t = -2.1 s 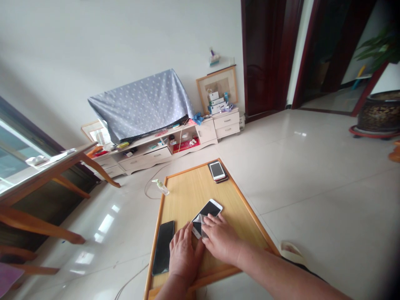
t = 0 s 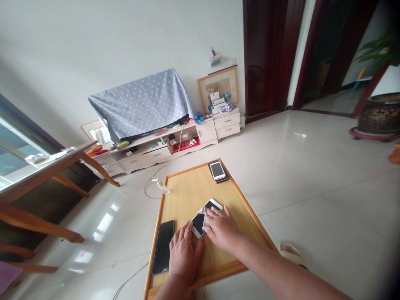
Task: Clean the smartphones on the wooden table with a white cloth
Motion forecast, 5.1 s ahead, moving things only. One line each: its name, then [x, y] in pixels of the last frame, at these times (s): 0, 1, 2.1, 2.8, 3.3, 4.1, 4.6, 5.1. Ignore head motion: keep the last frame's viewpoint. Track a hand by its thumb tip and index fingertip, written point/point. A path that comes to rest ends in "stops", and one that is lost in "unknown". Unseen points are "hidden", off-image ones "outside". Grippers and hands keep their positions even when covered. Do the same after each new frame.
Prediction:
white smartphone: [207, 217] [205, 217] [204, 212] [195, 217] [186, 227] [184, 234] stops
white cleaning cloth: [205, 216] [201, 213] [192, 222] [190, 223] [193, 230] [208, 217] [209, 217] [204, 227]
left hand: [198, 239]/[193, 223] [199, 238]/[193, 223] [196, 240]/[191, 224] [185, 246]/[185, 228] [179, 251]/[180, 235] [181, 253]/[179, 238] [188, 253]/[182, 240] [185, 249]/[183, 241]
right hand: [205, 229]/[203, 218] [206, 223]/[201, 218] [197, 228]/[190, 223] [190, 232]/[185, 228] [186, 236]/[185, 235] [199, 220]/[203, 221] [201, 219]/[205, 220] [195, 230]/[199, 233]

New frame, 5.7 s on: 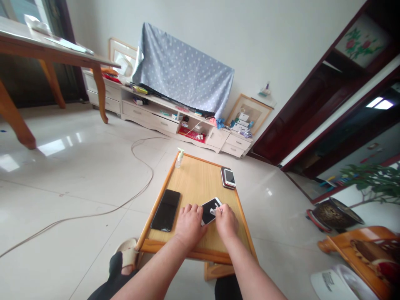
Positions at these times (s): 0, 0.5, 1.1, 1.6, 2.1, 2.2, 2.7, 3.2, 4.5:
white smartphone: [209, 211] [209, 210] [211, 205] [213, 204] [219, 203] [221, 201] [233, 182] [235, 178] [233, 174]
white cleaning cloth: [214, 210] [218, 212] [220, 218] [224, 222] stops
left hand: [206, 224]/[202, 214] [205, 225]/[202, 213] [207, 214]/[202, 210] [209, 214]/[204, 212] [213, 215]/[211, 211] [213, 213]/[212, 209] stops
right hand: [219, 209]/[219, 213] [223, 209]/[223, 213] [226, 218]/[224, 217] [213, 210]/[205, 213] unknown

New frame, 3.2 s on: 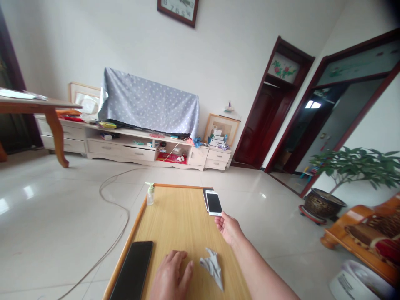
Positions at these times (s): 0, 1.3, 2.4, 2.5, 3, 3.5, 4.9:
black smartphone: [133, 271] [133, 271] [133, 271] [133, 271] [133, 271] [137, 259] [182, 249]
left hand: [191, 262]/[190, 261] [192, 262]/[191, 260] [192, 262]/[191, 262] [192, 262]/[191, 262] [188, 267]/[188, 262] [142, 281]/[141, 258] [171, 274]/[163, 244]
right hand: [221, 211]/[220, 214] [222, 205]/[221, 208] [221, 205]/[220, 208] [221, 204]/[220, 209] [212, 221]/[213, 225] [169, 259]/[171, 256] [195, 246]/[192, 245]

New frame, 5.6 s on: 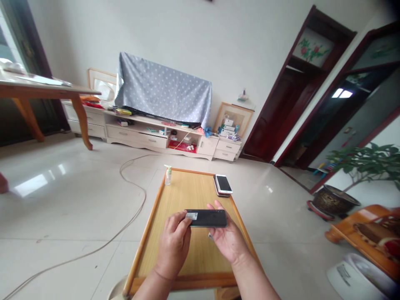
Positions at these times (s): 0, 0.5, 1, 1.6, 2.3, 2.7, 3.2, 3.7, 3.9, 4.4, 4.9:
black smartphone: [205, 218] [205, 218] [202, 218] [202, 220] [198, 222] [196, 224] [197, 227] [196, 228] [196, 228] [193, 229] [189, 230]
white cleaning cloth: [211, 237] [211, 237] [211, 237] [211, 237] [211, 237] [217, 234] [219, 236] [222, 237] [222, 237] [212, 227] [199, 227]
left hand: [187, 227]/[193, 220] [186, 226]/[192, 219] [191, 220]/[190, 214] [198, 235]/[192, 213] [196, 234]/[190, 221] [194, 236]/[189, 223] [193, 240]/[190, 226] [191, 244]/[187, 226] [191, 244]/[188, 226] [189, 245]/[185, 223] [186, 245]/[182, 224]
right hand: [220, 213]/[217, 202] [221, 213]/[218, 205] [218, 212]/[219, 215] [216, 214]/[218, 217] [222, 223]/[224, 221] [221, 235]/[220, 235] [224, 236]/[222, 240] [224, 236]/[224, 238] [223, 232]/[225, 232] [215, 222]/[216, 221] [210, 219]/[209, 218]

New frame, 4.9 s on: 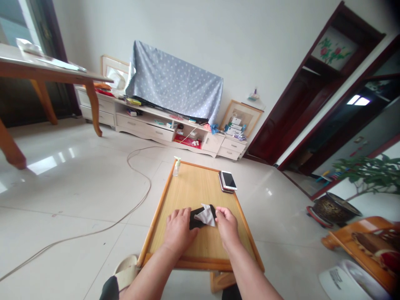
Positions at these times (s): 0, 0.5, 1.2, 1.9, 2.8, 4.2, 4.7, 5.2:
black smartphone: [197, 217] [199, 217] [194, 220] [190, 218] [185, 215] [196, 220] stops
white cleaning cloth: [206, 216] [197, 216] [205, 211] [197, 220] stops
small clear spray bottle: [177, 167] [177, 167] [177, 167] [177, 167] [180, 168] hidden [221, 247] [220, 243]
left hand: [195, 230]/[192, 211] [189, 229]/[188, 221] [190, 230]/[187, 220] [191, 231]/[186, 218] [184, 218]/[182, 209] unknown
right hand: [217, 209]/[216, 208] [198, 229]/[192, 218] [201, 218]/[200, 211] [194, 192]/[193, 188] [172, 167]/[177, 169] unknown

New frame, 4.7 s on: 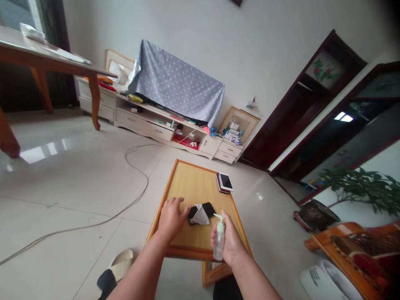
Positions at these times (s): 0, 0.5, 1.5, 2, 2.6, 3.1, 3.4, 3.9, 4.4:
small clear spray bottle: [219, 238] [217, 235] [211, 232] stops
right hand: [224, 212]/[217, 230] [219, 211]/[214, 227] [212, 208]/[208, 223] stops

